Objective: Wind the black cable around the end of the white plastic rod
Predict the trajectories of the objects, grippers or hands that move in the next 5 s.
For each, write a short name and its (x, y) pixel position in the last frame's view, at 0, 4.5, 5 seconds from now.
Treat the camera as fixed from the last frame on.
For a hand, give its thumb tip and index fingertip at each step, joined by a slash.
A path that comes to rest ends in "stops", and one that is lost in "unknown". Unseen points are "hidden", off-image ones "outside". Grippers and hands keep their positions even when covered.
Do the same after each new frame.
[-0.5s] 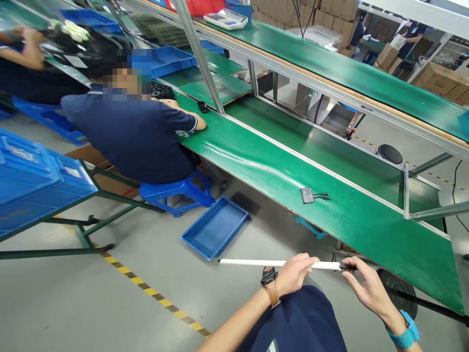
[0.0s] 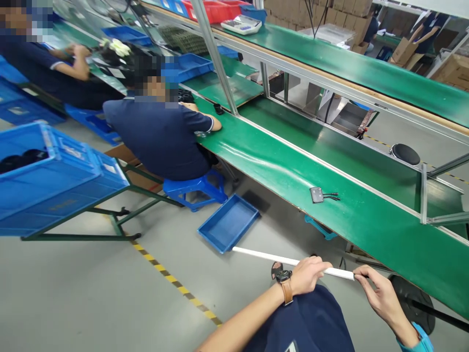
white plastic rod: (295, 262) (362, 162) (362, 162)
black cable: hidden (369, 190) (357, 191)
left hand: (322, 275)/(332, 271) (351, 175)/(350, 175) unknown

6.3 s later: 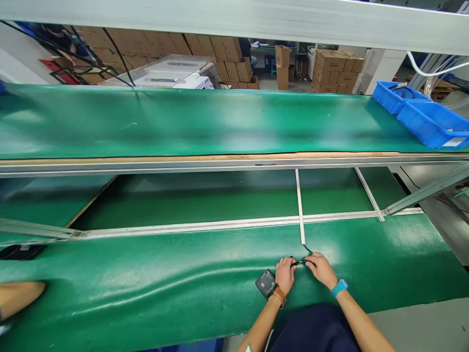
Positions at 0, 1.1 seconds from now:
right hand: (307, 263)/(303, 261) (310, 269)/(306, 272)

